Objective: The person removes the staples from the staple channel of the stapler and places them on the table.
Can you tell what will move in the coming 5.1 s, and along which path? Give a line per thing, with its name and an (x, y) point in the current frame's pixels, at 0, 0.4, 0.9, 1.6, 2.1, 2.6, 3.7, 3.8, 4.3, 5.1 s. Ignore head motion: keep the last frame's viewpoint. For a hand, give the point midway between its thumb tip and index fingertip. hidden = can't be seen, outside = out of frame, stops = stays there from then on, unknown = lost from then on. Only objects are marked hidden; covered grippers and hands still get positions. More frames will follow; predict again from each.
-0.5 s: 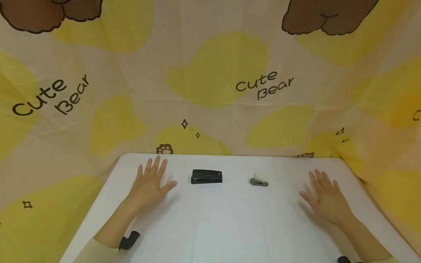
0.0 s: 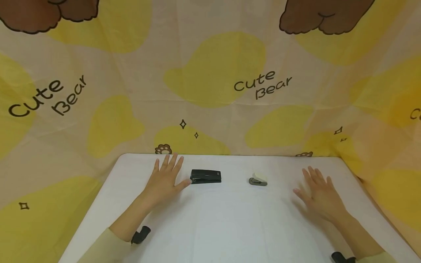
small white and gray stapler: (258, 180) (258, 180) (258, 180) (258, 180) (258, 180) (258, 180) (257, 184) (257, 184) (254, 188) (250, 194)
left hand: (184, 170) (200, 168) (217, 168) (239, 172) (246, 171) (251, 177) (251, 181) (251, 181) (248, 185) (243, 192)
right hand: (297, 180) (290, 178) (280, 178) (268, 179) (264, 179) (262, 182) (260, 186) (259, 186) (257, 191) (253, 198)

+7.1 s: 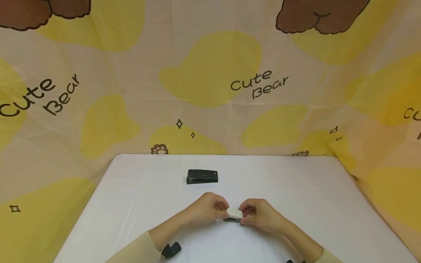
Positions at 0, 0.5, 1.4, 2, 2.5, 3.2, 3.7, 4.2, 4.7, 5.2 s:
right hand: (237, 218) (236, 218) (235, 216) (234, 217) (230, 216) (228, 217) (230, 216) (234, 215) (236, 215) (238, 214)

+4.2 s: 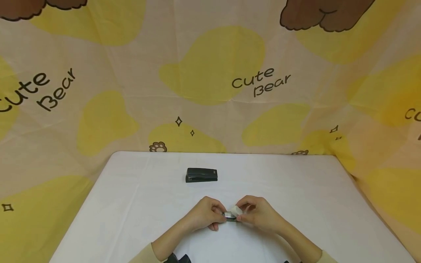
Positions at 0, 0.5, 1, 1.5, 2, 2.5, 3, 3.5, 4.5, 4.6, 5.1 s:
right hand: (234, 215) (236, 214) (238, 214) (243, 213) (246, 214) (249, 215) (251, 216) (251, 216) (257, 214) (255, 217) (240, 226)

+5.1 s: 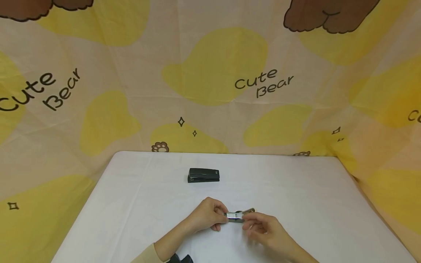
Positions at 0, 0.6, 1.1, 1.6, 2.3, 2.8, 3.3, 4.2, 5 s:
right hand: (243, 227) (235, 226) (233, 226) (233, 224) (232, 221) (232, 220) (230, 217) (230, 218) (233, 215)

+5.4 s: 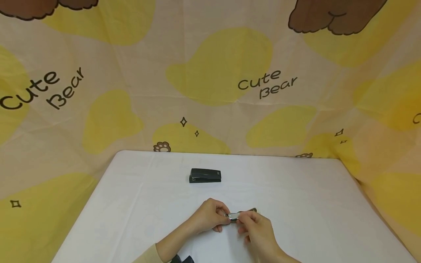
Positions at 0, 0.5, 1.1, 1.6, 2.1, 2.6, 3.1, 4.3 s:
silver strip of staples: (234, 216) (250, 210) (275, 193) (286, 188) (291, 189) stops
right hand: (237, 216) (251, 211) (276, 194) (286, 189) (290, 190) (290, 191) (291, 193) (294, 195)

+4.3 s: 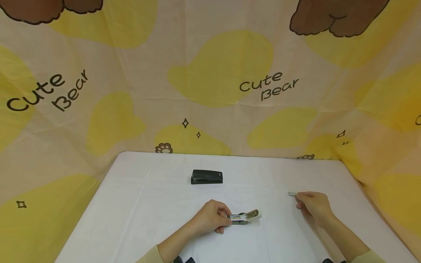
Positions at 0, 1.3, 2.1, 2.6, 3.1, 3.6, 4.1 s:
small white and gray stapler: (244, 218) (244, 218) (244, 218) (244, 218) (247, 217) (252, 213) (257, 205)
left hand: (229, 222) (229, 222) (229, 223) (229, 223) (231, 223) (236, 218) (240, 210)
right hand: (296, 196) (270, 201) (256, 216) (255, 216) (257, 215) (262, 211) (265, 203)

